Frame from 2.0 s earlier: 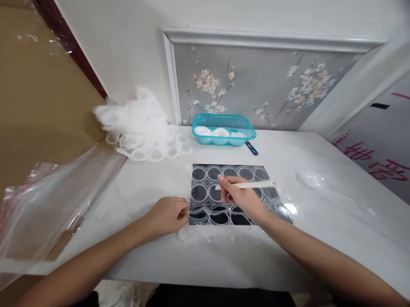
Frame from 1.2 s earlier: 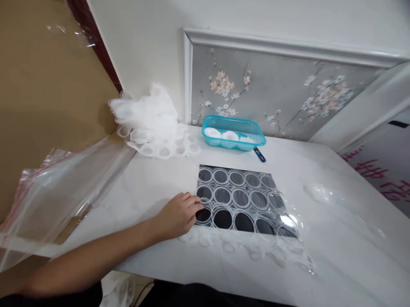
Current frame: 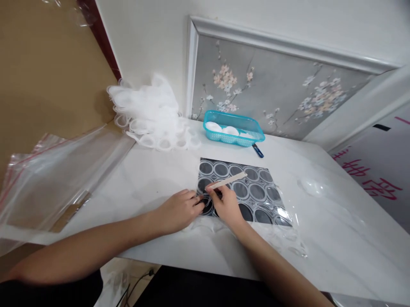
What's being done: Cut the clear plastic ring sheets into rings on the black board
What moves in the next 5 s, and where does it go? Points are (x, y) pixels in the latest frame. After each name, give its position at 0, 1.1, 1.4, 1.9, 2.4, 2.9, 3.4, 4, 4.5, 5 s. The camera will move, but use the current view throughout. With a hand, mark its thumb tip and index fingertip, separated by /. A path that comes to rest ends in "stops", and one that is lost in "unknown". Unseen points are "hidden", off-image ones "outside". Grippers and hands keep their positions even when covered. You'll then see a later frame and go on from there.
white craft knife: (226, 181) (266, 177) (249, 186) (247, 189) (235, 201) (282, 184) (264, 187) (288, 166) (283, 188) (262, 192)
left hand: (200, 209)/(201, 208) (204, 207)/(202, 202) (218, 220)/(219, 198) (224, 218)/(222, 200) (221, 219)/(222, 201) (225, 212)/(223, 200) (238, 220)/(236, 201) (235, 220)/(236, 201) (258, 223)/(256, 200) (258, 231)/(255, 200)
right hand: (210, 188)/(207, 189) (242, 173)/(234, 174) (231, 189)/(225, 191) (229, 191)/(223, 192) (227, 195)/(220, 195) (265, 181)/(256, 182) (247, 190)/(243, 191) (275, 170)/(265, 167) (266, 189)/(259, 190) (274, 186)/(263, 182)

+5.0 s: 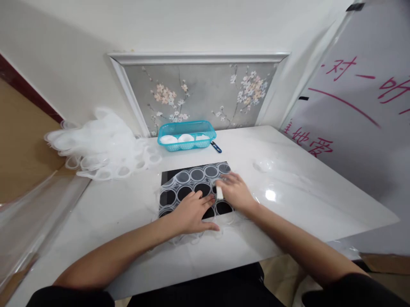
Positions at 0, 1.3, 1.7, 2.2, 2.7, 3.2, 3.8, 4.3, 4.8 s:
white craft knife: (219, 192) (251, 178) (275, 147) (274, 166) (246, 177) (247, 177) (244, 178) (235, 198) (305, 133)
left hand: (219, 231)/(216, 201) (217, 229)/(215, 200) (217, 231)/(215, 200) (216, 229)/(215, 200) (219, 217)/(213, 210) (229, 206)/(225, 186) (228, 208)/(224, 187) (228, 211)/(226, 191) (223, 187)/(223, 179)
right hand: (227, 182)/(218, 182) (237, 184)/(234, 186) (261, 156)/(255, 155) (255, 169)/(250, 170) (234, 184)/(232, 188) (239, 181)/(235, 184) (232, 183)/(230, 186) (235, 186)/(227, 189) (276, 140)/(272, 145)

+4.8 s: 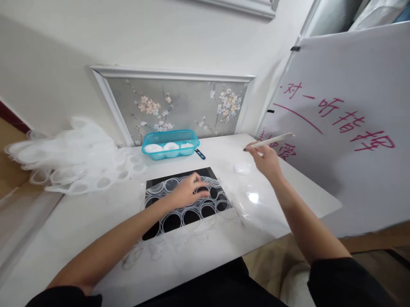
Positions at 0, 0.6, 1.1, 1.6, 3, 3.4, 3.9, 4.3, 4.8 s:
white craft knife: (269, 141) (236, 171) (224, 171) (216, 171) (212, 179) (223, 172) (237, 162) (235, 159) (220, 167)
clear plastic ring sheet: (188, 211) (187, 200) (193, 195) (190, 197) (189, 196) (191, 198) (190, 202) stops
bunch of cut clear plastic rings: hidden (234, 178) (233, 178) hidden hidden hidden (225, 171) hidden hidden
left hand: (208, 191)/(207, 183) (198, 162)/(196, 159) (194, 214)/(189, 200) (186, 230)/(180, 229) (205, 222)/(203, 198) (206, 225)/(204, 198) (177, 179)/(174, 175) (169, 178)/(165, 178) (159, 178)/(159, 180)
right hand: (249, 147)/(246, 151) (237, 163)/(238, 165) (245, 159)/(244, 161) (206, 179)/(205, 183) (206, 185)/(205, 188) (221, 163)/(217, 166) (225, 160)/(226, 163) (223, 167)/(224, 170) (217, 168)/(218, 172)

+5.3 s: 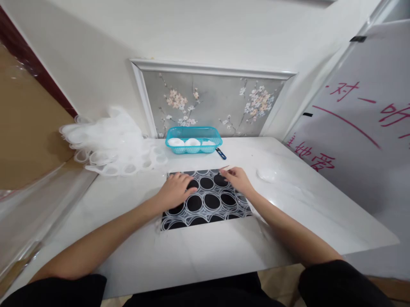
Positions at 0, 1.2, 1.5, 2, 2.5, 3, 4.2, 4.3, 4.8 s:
white craft knife: (225, 169) (245, 150) (229, 159) (204, 179) (200, 185) (227, 154) (189, 185) (189, 186) (172, 212)
left hand: (194, 188)/(192, 179) (205, 221)/(205, 202) (195, 221)/(193, 199) (191, 223)/(189, 203) (191, 223)/(189, 201) (189, 226)/(188, 199) (172, 214)/(174, 209) (171, 215)/(175, 209) (171, 217)/(173, 214)
right hand: (221, 171)/(218, 173) (234, 149)/(233, 151) (230, 156)/(227, 159) (190, 187)/(190, 192) (190, 193)/(187, 195) (210, 159)/(208, 160) (176, 194)/(174, 195) (175, 194)/(173, 196) (176, 201)/(172, 204)

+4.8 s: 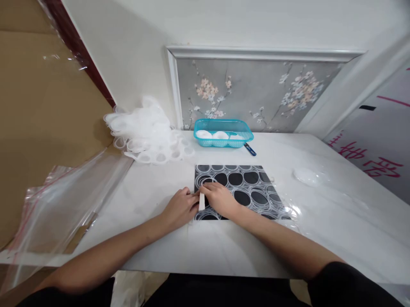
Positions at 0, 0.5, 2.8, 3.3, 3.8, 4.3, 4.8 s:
white craft knife: (202, 200) (264, 140) outside (306, 144) (255, 159) (238, 180) (221, 188)
bunch of cut clear plastic rings: hidden (240, 162) (359, 109) (281, 174) (234, 169) (211, 140) (226, 163)
left hand: (201, 204)/(202, 202) (204, 189)/(203, 173) unknown
right hand: (205, 190)/(201, 192) (243, 145)/(239, 148) (366, 80)/(351, 84) (292, 145)/(280, 147) (249, 174)/(237, 174) (232, 161)/(223, 160) (224, 169)/(219, 171)

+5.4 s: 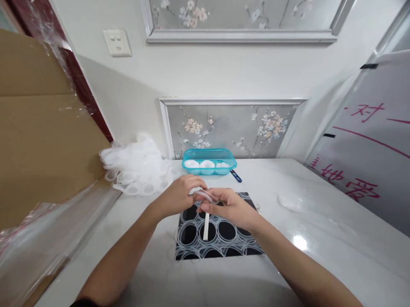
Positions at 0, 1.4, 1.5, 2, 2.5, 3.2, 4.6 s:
bunch of cut clear plastic rings: (201, 194) (211, 197) (208, 195) (214, 194) (224, 178) (223, 160) (222, 166)
left hand: (206, 190)/(208, 194) (220, 212)/(207, 164) (216, 198)/(210, 170) (207, 202)/(201, 210) (219, 184)/(218, 197) (186, 199)/(184, 208) (183, 197)/(181, 207)
right hand: (202, 208)/(195, 203) (218, 203)/(202, 181) (216, 202)/(200, 193) (228, 189)/(228, 186) (222, 171)/(217, 159) (221, 160)/(225, 164) (219, 168)/(222, 167)

